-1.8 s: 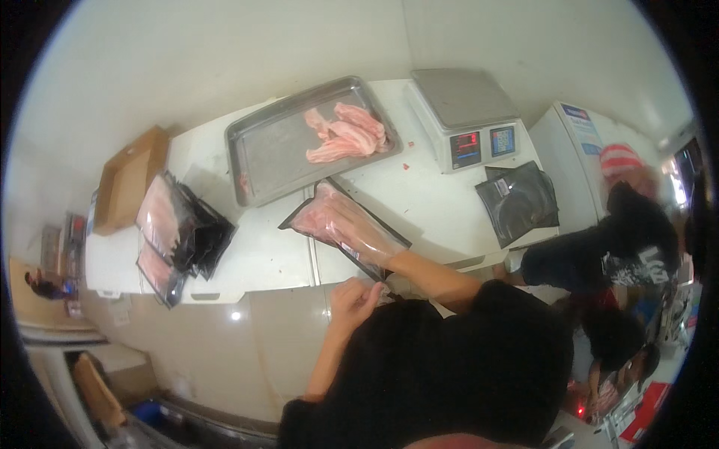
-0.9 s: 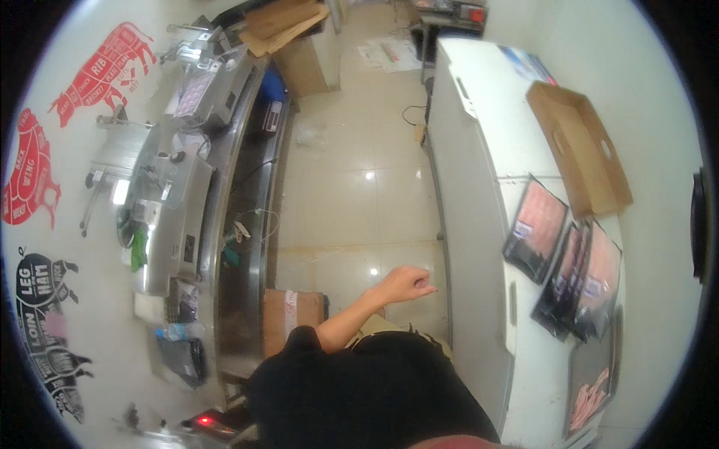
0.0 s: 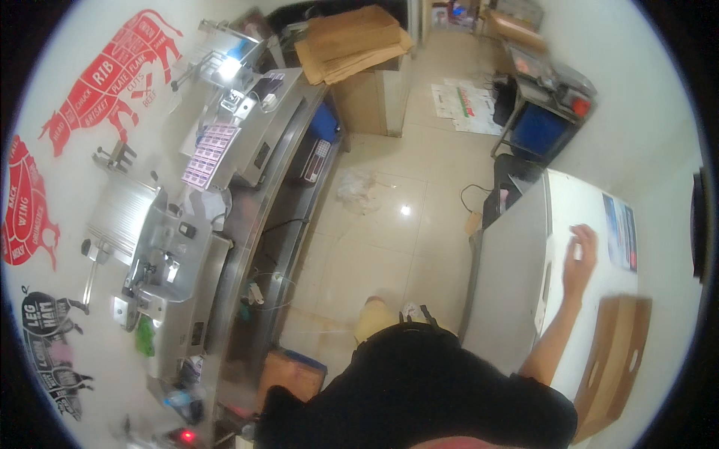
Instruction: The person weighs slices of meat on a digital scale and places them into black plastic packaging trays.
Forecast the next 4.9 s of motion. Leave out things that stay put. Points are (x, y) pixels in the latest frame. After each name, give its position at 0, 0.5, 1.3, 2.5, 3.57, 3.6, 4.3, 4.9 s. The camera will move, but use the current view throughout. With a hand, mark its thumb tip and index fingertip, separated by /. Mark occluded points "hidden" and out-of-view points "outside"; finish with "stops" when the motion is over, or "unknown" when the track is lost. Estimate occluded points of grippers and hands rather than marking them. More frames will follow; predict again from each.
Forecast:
left hand: (306, 383)/(300, 372) (335, 261)/(336, 268) (261, 71)/(267, 69) (252, 83)/(256, 80) (340, 227)/(335, 222) (343, 234)/(338, 230) (459, 355)/(454, 355) outside
right hand: (577, 244)/(577, 231) (472, 236)/(473, 234) (451, 135)/(450, 137) (432, 104)/(431, 108) (335, 144)/(335, 147) (338, 149)/(338, 152) (301, 337)/(301, 334) outside

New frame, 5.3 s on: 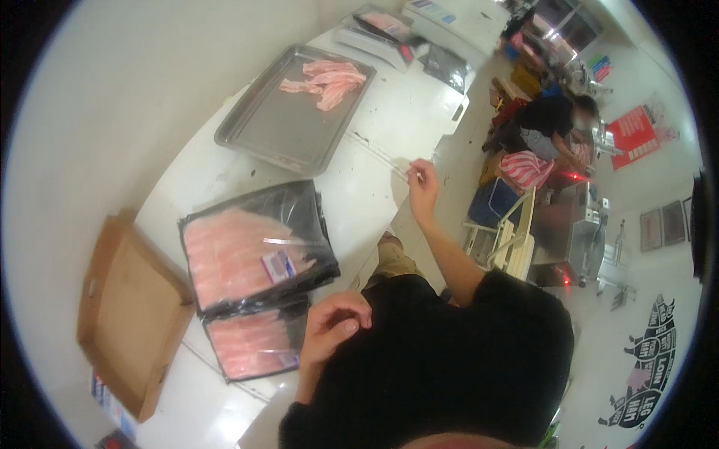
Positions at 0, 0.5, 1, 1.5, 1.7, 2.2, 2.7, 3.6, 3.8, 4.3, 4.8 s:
long strip of sliced pork: hidden (334, 81) (334, 81) (334, 81) (334, 81) (334, 81) (334, 81) (339, 56) (339, 56) (320, 86) (322, 70)
left hand: (355, 328)/(363, 313) (402, 175)/(395, 172) (352, 184)/(341, 189) (360, 184)/(347, 190) (359, 198)/(347, 204) (357, 199)/(347, 204) (357, 204)/(352, 206) stops
right hand: (413, 170)/(414, 163) (379, 98)/(377, 91) (416, 96)/(413, 91) (410, 106)/(404, 102) (414, 117)/(408, 114) (407, 119)/(401, 116) (330, 69)/(318, 60) (341, 53)/(331, 64) (342, 51)/(331, 61) (334, 87)/(319, 79) (326, 75)/(307, 69)

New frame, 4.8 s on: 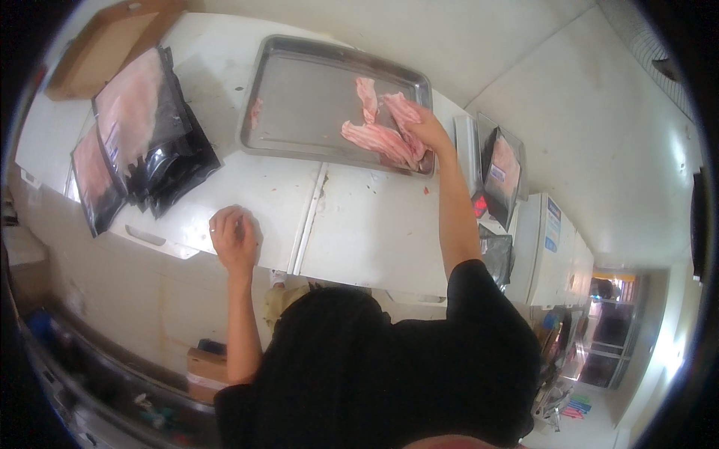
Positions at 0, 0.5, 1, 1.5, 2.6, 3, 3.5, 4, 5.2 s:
long strip of sliced pork: (407, 116) (347, 80) (313, 112) stops
small stack of pork slices: hidden hidden (407, 137) (420, 139) (406, 119) (482, 201) (534, 187) hidden hidden
left hand: (245, 217)/(242, 213) (245, 216)/(242, 213) (246, 215)/(243, 213) (246, 215)/(244, 213) (245, 215)/(244, 212) (245, 215)/(244, 212) (230, 211)/(227, 209) (236, 211)/(233, 209) (248, 209)/(244, 206)
right hand: (403, 124)/(403, 101) (364, 100)/(362, 72) (384, 145)/(382, 123) (419, 123)/(413, 105) (399, 135)/(401, 112) (500, 182)/(501, 169) (535, 170)/(538, 173) (511, 149)/(520, 140) (383, 140)/(385, 125)

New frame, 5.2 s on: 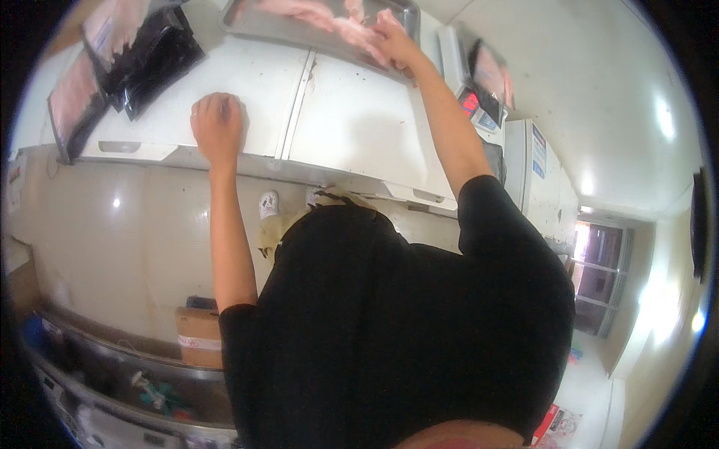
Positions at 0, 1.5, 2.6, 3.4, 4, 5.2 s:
black plastic pouch of sliced meat: (490, 81) (490, 81) (496, 76) (420, 132) (457, 137) (457, 137)
left hand: (232, 100)/(228, 99) (224, 105)/(221, 102) (346, 54)/(349, 70) (281, 179)/(304, 185) (373, 173)/(369, 182) (410, 190)/(402, 186)
right hand: (369, 39)/(369, 29) (520, 130)/(517, 134) (533, 85)/(529, 87) (495, 126)/(475, 142) (509, 85)/(510, 85) (490, 69)/(497, 70)

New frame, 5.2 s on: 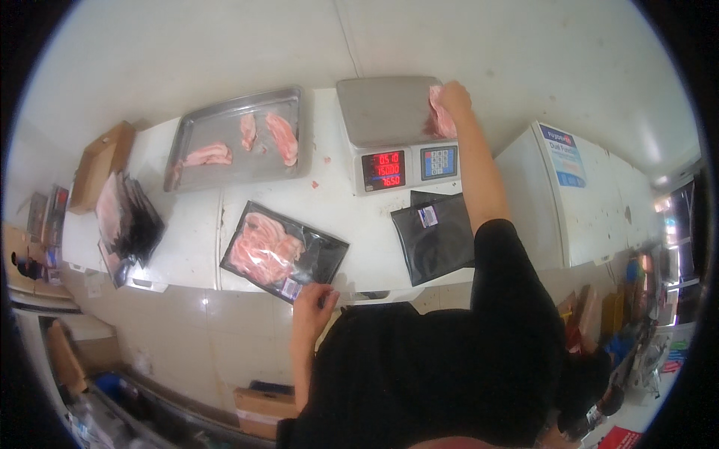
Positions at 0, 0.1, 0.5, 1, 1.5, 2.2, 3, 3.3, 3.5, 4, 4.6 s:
pork belly slice: hidden hidden hidden (444, 88) (315, 247) (329, 258) (333, 235) (337, 226) (336, 236) (337, 245) (364, 288)
left hand: (336, 294)/(330, 291) (336, 294)/(330, 291) (335, 291)/(329, 288) (336, 291)/(333, 289) (311, 238)/(327, 228) (335, 265)/(331, 250) (330, 232)/(331, 221) (308, 212)/(315, 205) (299, 217)/(308, 219) (290, 241)/(296, 242) (329, 277)/(323, 274)
right hand: (436, 97)/(448, 91) (439, 96)/(449, 91) (435, 98)/(445, 89) (446, 84)/(450, 64) (355, 264)/(346, 265) (325, 248)/(314, 232) (338, 195)/(318, 188) (368, 203)/(327, 198) (361, 226)/(330, 201) (357, 257)/(334, 213) (376, 292)/(352, 275)

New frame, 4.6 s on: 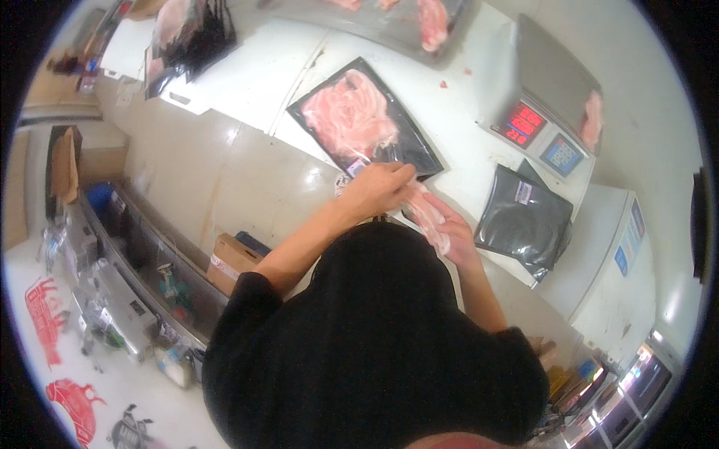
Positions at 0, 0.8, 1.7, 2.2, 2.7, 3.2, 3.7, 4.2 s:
black plastic pouch of sliced meat: (364, 126) (337, 120) (362, 111) (361, 114) (363, 110) (367, 120) stops
pork belly slice: (428, 217) (335, 126) hidden hidden hidden hidden hidden hidden
thin pork slice: hidden hidden hidden hidden hidden hidden (590, 108) (611, 116)
left hand: (407, 186)/(403, 179) (402, 190)/(404, 177) (402, 187)/(410, 176) (392, 187)/(402, 177) (399, 185)/(408, 179) (333, 146)/(338, 141) (370, 165)/(373, 164) (403, 195)/(407, 188)
right hand: (438, 229)/(423, 195) (351, 118)/(353, 99) (352, 120)/(354, 108) (360, 133)/(358, 126) (359, 123)/(361, 108) (432, 197)/(431, 184) (587, 103)/(597, 104) (613, 116)/(613, 113)

